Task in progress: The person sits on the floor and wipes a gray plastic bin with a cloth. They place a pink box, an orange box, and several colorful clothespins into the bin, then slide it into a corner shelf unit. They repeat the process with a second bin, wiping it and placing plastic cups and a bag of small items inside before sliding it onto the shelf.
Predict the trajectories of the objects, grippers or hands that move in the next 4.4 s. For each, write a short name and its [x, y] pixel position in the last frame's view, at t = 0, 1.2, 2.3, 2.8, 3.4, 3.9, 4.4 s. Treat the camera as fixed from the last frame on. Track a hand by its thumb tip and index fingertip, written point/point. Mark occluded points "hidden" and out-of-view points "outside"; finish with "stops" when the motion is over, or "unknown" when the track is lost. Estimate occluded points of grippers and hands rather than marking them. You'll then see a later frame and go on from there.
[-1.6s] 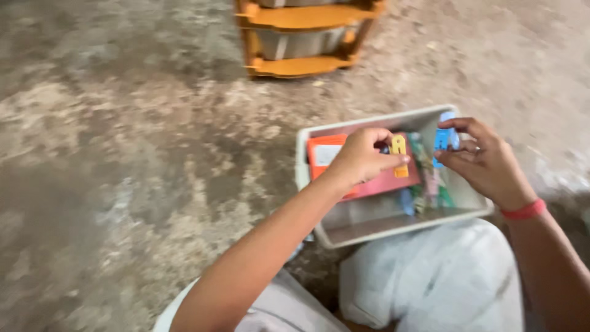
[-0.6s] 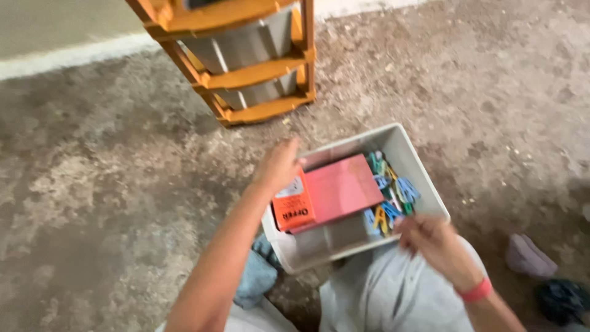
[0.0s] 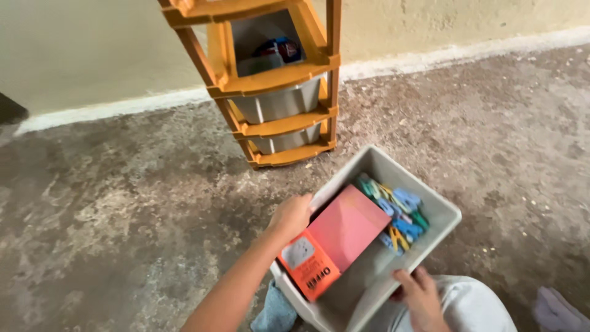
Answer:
gray plastic bin: [364, 244] [275, 139] [233, 49] [231, 11] [263, 23] stops
left hand: [313, 207]/[308, 204] [196, 139]/[199, 139] [176, 57]/[191, 80] [231, 80]/[236, 17] [334, 150]/[360, 98] [549, 242]/outside outside
right hand: [396, 269]/[394, 264] [329, 63]/[324, 73] [249, 72]/[313, 2] [263, 28]/outside [364, 115]/[389, 61] outside outside

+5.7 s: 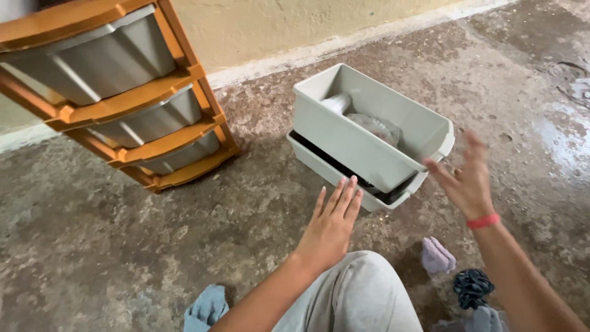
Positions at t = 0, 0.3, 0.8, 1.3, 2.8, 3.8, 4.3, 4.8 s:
gray plastic bin: [369, 131] [384, 124] [254, 196] [241, 244] [239, 248] [239, 248] [239, 248] [245, 232]
light blue cloth: [206, 309] [206, 309] [206, 309] [206, 309] [206, 309] outside [180, 273] [337, 224]
stack of clear plastic cups: [336, 103] [336, 103] [336, 103] [184, 258] [123, 288] [145, 284] stops
clear bag with small colorful items: [373, 129] [373, 129] [373, 129] [373, 129] [168, 242] outside outside outside
left hand: [346, 226]/[357, 188] [334, 231]/[334, 188] [182, 260]/[154, 236] [219, 265]/[192, 247] [155, 288]/[115, 286] outside [95, 284]/[111, 271] [216, 293]/[221, 277]
right hand: [430, 164]/[467, 137] [410, 166]/[428, 157] [333, 239]/[340, 230] [318, 263]/[307, 252] [210, 227]/[206, 222] outside [181, 283]/[179, 255] [334, 215]/[335, 202]

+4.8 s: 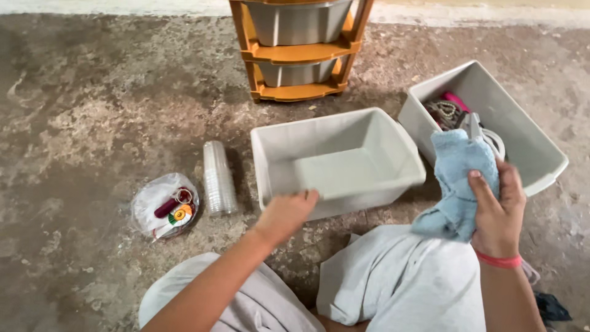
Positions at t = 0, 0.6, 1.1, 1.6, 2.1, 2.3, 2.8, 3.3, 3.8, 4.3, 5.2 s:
gray plastic bin: [336, 164] [340, 172] [333, 161] [340, 153] [330, 164] [334, 158] [332, 158] [335, 158] [330, 159] [333, 158] [339, 160]
light blue cloth: [456, 184] [406, 142] [391, 141] [293, 163] [391, 138] [352, 146] [333, 153] [324, 156] [347, 147] [334, 148] [335, 147]
left hand: [297, 209]/[306, 196] [311, 153]/[302, 151] [237, 141]/[255, 162] [243, 139]/[253, 162] [245, 143]/[254, 165] [241, 142]/[254, 165] [244, 140]/[257, 162] [237, 142]/[253, 164] [239, 143]/[255, 162] [239, 144]/[253, 164] [246, 147]/[258, 163]
right hand: [474, 173]/[478, 161] [414, 138]/[415, 124] [395, 117]/[398, 108] [275, 171]/[272, 161] [394, 116]/[395, 113] [343, 134]/[345, 129] [320, 149]/[315, 141] [313, 157]/[311, 144] [341, 142]/[334, 138] [328, 148]/[322, 138] [335, 146]/[330, 135]

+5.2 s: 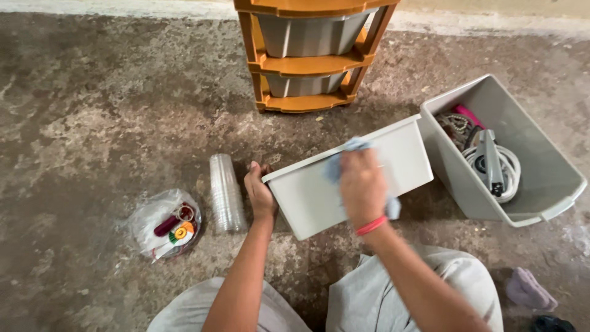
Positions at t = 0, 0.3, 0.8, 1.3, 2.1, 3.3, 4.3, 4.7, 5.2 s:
light blue cloth: [350, 168] [281, 200] [412, 148] [280, 190] [321, 175] [283, 193] [290, 190] [387, 152] [327, 171]
right hand: [350, 167]/[345, 156] [268, 207]/[260, 196] [417, 132]/[418, 128] [276, 193]/[273, 188] [316, 178]/[311, 171] [274, 201]/[270, 195] [284, 197]/[277, 188] [387, 149]/[384, 143] [325, 174]/[321, 161]

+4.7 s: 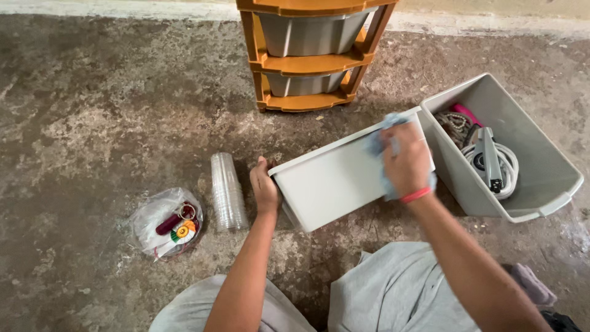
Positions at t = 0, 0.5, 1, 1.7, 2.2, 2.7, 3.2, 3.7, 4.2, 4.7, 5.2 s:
light blue cloth: [389, 148] [331, 167] [374, 153] [292, 191] [412, 143] [294, 186] [410, 138] [303, 187] [397, 142] [319, 178] [396, 145]
left hand: [261, 161]/[271, 168] [259, 165]/[272, 169] [261, 160]/[272, 173] [266, 159]/[277, 179] [266, 160]/[275, 176] [265, 158]/[277, 175] [266, 157]/[277, 175] [264, 159]/[278, 170] [265, 159]/[278, 168] [267, 161]/[280, 171] [267, 155]/[276, 173]
right hand: [389, 145]/[386, 139] [328, 170]/[324, 157] [372, 151]/[369, 145] [282, 199]/[278, 192] [424, 114]/[426, 112] [286, 195]/[281, 189] [413, 123]/[412, 117] [304, 188]/[295, 180] [402, 135]/[399, 125] [317, 182]/[309, 175] [398, 136]/[394, 129]

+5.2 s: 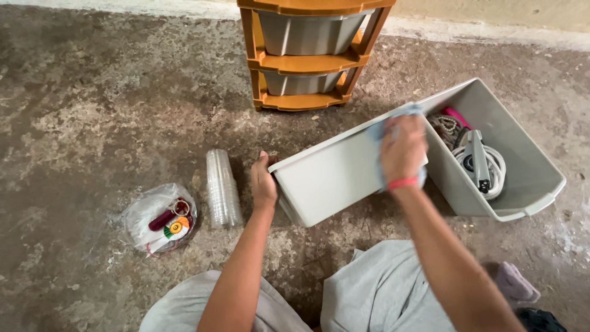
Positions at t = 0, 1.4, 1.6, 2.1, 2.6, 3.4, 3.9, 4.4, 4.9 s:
gray plastic bin: [346, 168] [353, 162] [350, 166] [349, 164] [348, 164] [370, 156] [347, 153] [359, 156] [357, 158]
light blue cloth: [392, 143] [292, 176] [359, 155] [369, 152] [285, 194] [511, 167] [375, 162] [317, 166] [407, 140]
left hand: [263, 152]/[272, 170] [266, 153]/[276, 169] [263, 154]/[274, 169] [263, 153]/[272, 171] [279, 168]/[270, 149] [375, 107]/[360, 126] [267, 139]/[280, 142] [266, 124]/[292, 132] [277, 119]/[300, 141]
right hand: [394, 134]/[390, 127] [284, 193]/[279, 184] [354, 152]/[352, 146] [360, 145]/[364, 137] [273, 212]/[273, 202] [545, 160]/[534, 133] [365, 182]/[363, 169] [297, 184]/[293, 162] [412, 119]/[415, 109]

